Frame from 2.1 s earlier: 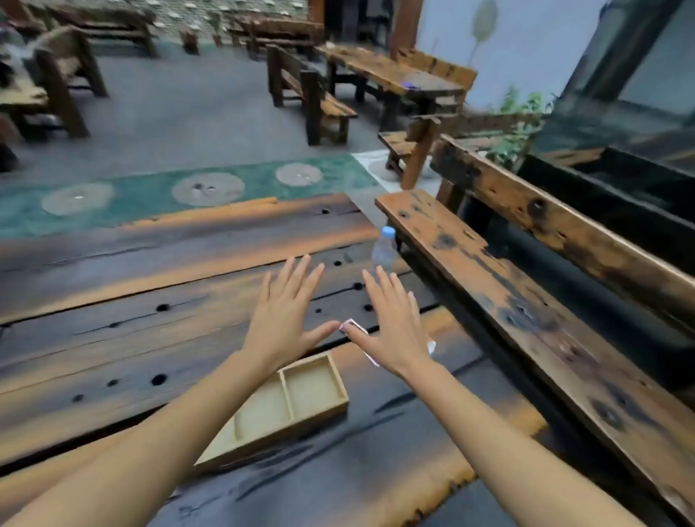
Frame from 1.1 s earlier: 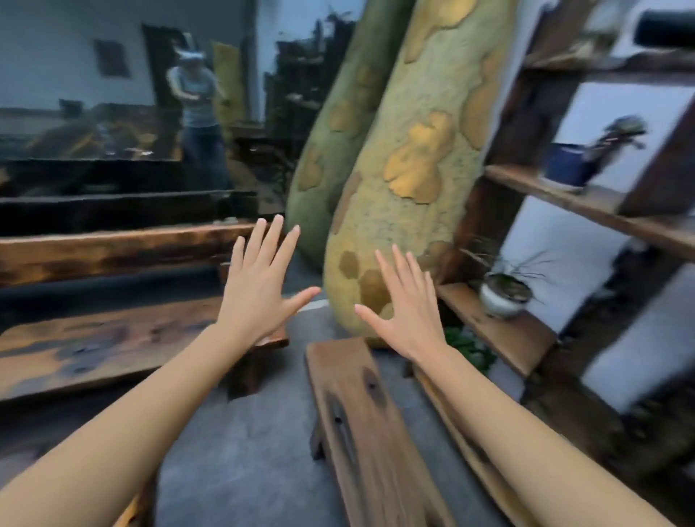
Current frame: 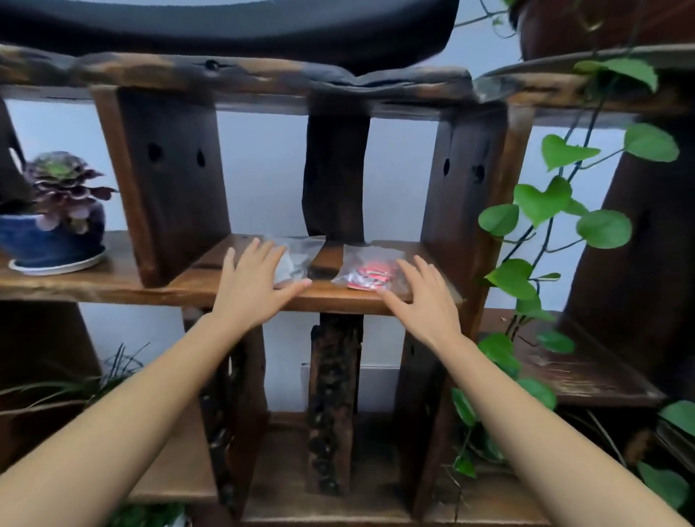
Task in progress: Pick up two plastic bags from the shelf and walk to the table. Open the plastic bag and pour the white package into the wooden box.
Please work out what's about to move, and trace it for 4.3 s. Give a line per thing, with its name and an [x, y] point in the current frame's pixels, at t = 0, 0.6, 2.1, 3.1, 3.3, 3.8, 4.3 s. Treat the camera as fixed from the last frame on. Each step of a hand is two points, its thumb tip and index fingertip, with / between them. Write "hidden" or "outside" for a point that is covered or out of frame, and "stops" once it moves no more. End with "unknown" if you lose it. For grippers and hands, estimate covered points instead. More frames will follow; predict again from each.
left hand: [307, 277]/[284, 242] [289, 267]/[280, 259] unknown
right hand: [381, 286]/[400, 258] [355, 272]/[378, 254] unknown

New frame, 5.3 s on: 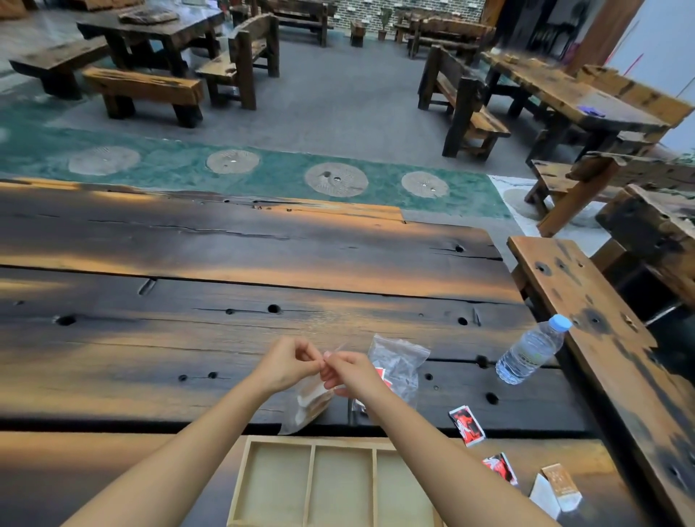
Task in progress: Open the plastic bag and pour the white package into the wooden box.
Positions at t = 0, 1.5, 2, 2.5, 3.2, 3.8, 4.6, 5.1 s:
clear zip bag for white packets: [309, 397] [308, 368] [332, 345] [413, 413] [456, 506] [452, 504] [444, 487] [452, 482]
bunch of white and brown packets: [311, 405] [304, 384] [326, 348] [415, 434] outside [433, 502] [402, 489] [402, 489]
left hand: [322, 365]/[321, 368] [286, 331]/[289, 335] [310, 319]/[311, 319] [395, 381]/[400, 379] [450, 494]/[473, 503] [445, 492]/[466, 502] [433, 482]/[448, 479] [436, 480]/[458, 480]
right hand: [324, 351]/[319, 370] [336, 367]/[343, 385] [371, 371]/[355, 383] [443, 429]/[417, 427] outside [500, 515]/[492, 495] [479, 471]/[474, 475] [483, 452]/[468, 453]

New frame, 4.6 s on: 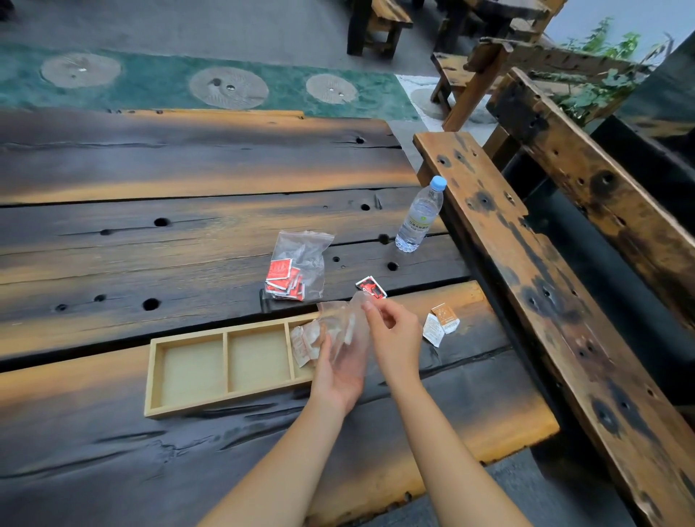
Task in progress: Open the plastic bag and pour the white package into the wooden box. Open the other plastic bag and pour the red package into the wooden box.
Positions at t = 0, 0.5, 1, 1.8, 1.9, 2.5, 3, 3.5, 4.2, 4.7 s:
clear zip bag for white packets: [344, 331] [348, 323] [353, 309] [204, 272] [159, 274] [68, 313] stops
clear zip bag for red packets: [299, 266] [299, 266] [299, 266] [299, 266] [299, 266] [299, 266] [280, 251] [243, 258] [178, 303] [208, 333]
bunch of red packets: [285, 279] [285, 279] [285, 279] [285, 279] [285, 279] [285, 279] [265, 264] [250, 270] [128, 351] [175, 362]
left hand: [334, 330]/[352, 329] [337, 327]/[356, 324] [340, 326]/[348, 325] [198, 283]/[188, 271] [138, 292]/[136, 281] [31, 318]/[35, 322] [79, 281]/[71, 275] [210, 212]/[211, 245] [205, 267]/[183, 286] [203, 265]/[207, 289]
right hand: [366, 305]/[361, 309] [365, 287]/[352, 291] [376, 269]/[361, 274] [351, 281]/[345, 284] [345, 281]/[340, 283] [302, 268]/[330, 266] [278, 257]/[277, 252] [275, 283]/[250, 263] [210, 318]/[224, 312] [193, 284]/[199, 302]

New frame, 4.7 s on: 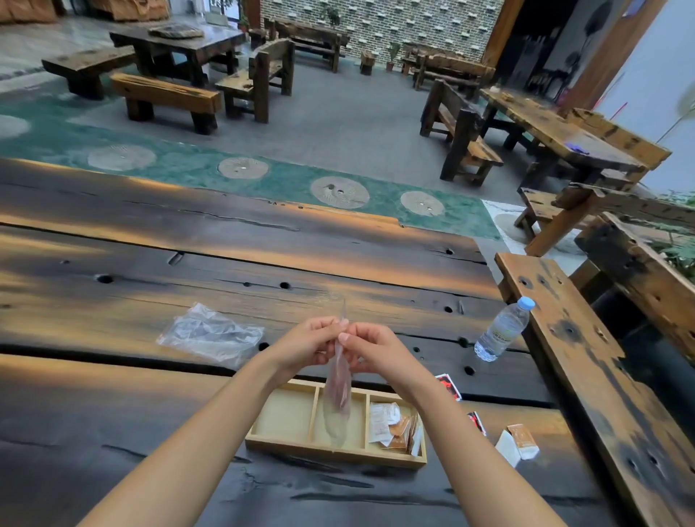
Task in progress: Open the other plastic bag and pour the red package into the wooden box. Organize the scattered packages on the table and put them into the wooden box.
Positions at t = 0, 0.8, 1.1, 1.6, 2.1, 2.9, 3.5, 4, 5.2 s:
clear zip bag for red packets: [338, 375] [358, 347] [385, 343] [387, 382] [376, 428] [387, 420] [349, 374] [218, 330] [201, 340]
bunch of red packets: [338, 382] [337, 361] [362, 352] [412, 407] [396, 435] [345, 422] stops
left hand: [353, 324]/[349, 341] [346, 301]/[340, 313] [383, 283]/[392, 290] [348, 345]/[368, 347] [356, 404]/[391, 411] [380, 422]/[395, 423] [336, 381]/[342, 376] [205, 317]/[201, 322] [428, 383]/[426, 372]
right hand: [341, 335]/[337, 349] [405, 335]/[407, 345] [390, 376]/[371, 379] [420, 389]/[413, 391] [411, 414]/[411, 419] [405, 373]/[403, 388] [363, 334]/[362, 336] [304, 340]/[310, 330] [457, 418]/[456, 404]

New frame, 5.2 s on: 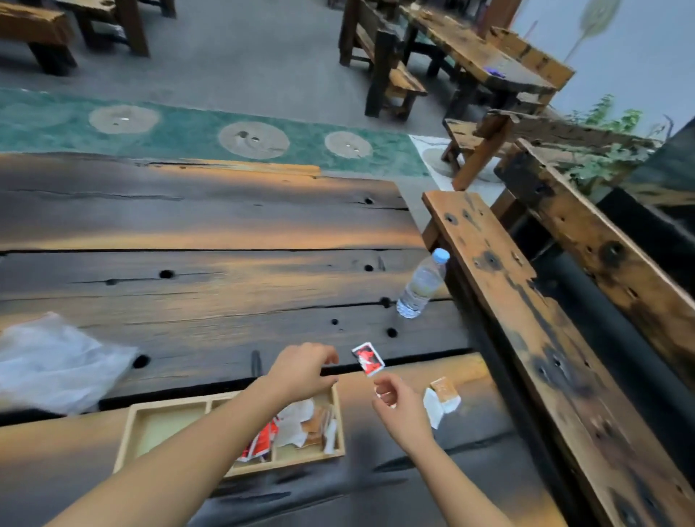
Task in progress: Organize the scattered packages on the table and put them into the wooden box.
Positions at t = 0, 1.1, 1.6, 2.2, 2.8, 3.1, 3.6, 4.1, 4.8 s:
red packet: [368, 359] [371, 367] [317, 359] [232, 441] [225, 449] hidden hidden hidden hidden
red packet: [387, 396] [390, 396] [376, 384] [263, 431] [254, 448] hidden hidden hidden hidden
brown and white packet: [445, 393] [445, 393] [445, 393] [445, 393] [445, 393] [445, 393] [445, 393] [443, 389] [453, 421]
left hand: [338, 372]/[337, 356] [365, 352]/[372, 349] [311, 357]/[317, 352] [215, 450]/[219, 439] [214, 441]/[216, 426] [237, 403]/[239, 392] [414, 391]/[417, 391] [426, 413]/[432, 383] [412, 406]/[417, 402]
right hand: [373, 401]/[371, 388] [402, 392]/[398, 379] [381, 380]/[382, 393] [267, 433]/[267, 435] [258, 450]/[262, 441] [268, 420]/[269, 400] [459, 401]/[460, 394] [440, 392]/[440, 370] [453, 415]/[458, 408]

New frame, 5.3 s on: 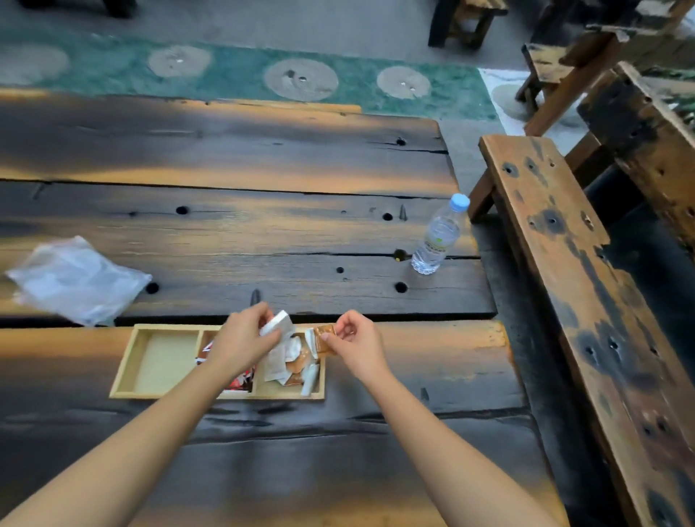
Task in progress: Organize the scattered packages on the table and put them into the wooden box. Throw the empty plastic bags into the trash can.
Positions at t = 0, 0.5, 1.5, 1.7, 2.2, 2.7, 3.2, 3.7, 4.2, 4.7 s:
clear zip bag for white packets: [76, 283] [76, 283] [76, 283] [76, 283] [76, 283] [83, 295] [86, 297] [42, 306] outside outside
clear zip bag for red packets: [79, 279] [79, 279] [79, 279] [79, 279] [79, 279] [87, 284] [83, 291] [35, 302] outside outside
white packet: [276, 325] [282, 382] [268, 355] hidden hidden hidden hidden hidden hidden hidden
brown and white packet: [324, 338] [304, 334] hidden hidden hidden hidden hidden hidden hidden hidden
left hand: [275, 333]/[269, 331] [275, 375]/[275, 374] [265, 364]/[267, 353] [196, 354]/[201, 345] [52, 318]/[53, 326] [65, 298]/[55, 316] [57, 305]/[62, 309] outside/[2, 298] outside outside
right hand: [324, 337]/[336, 336] [308, 334]/[307, 330] [291, 331]/[288, 328] [237, 337]/[233, 331] [104, 321]/[112, 311] [99, 277]/[118, 267] [85, 293]/[94, 288] [46, 300]/[55, 293] outside outside

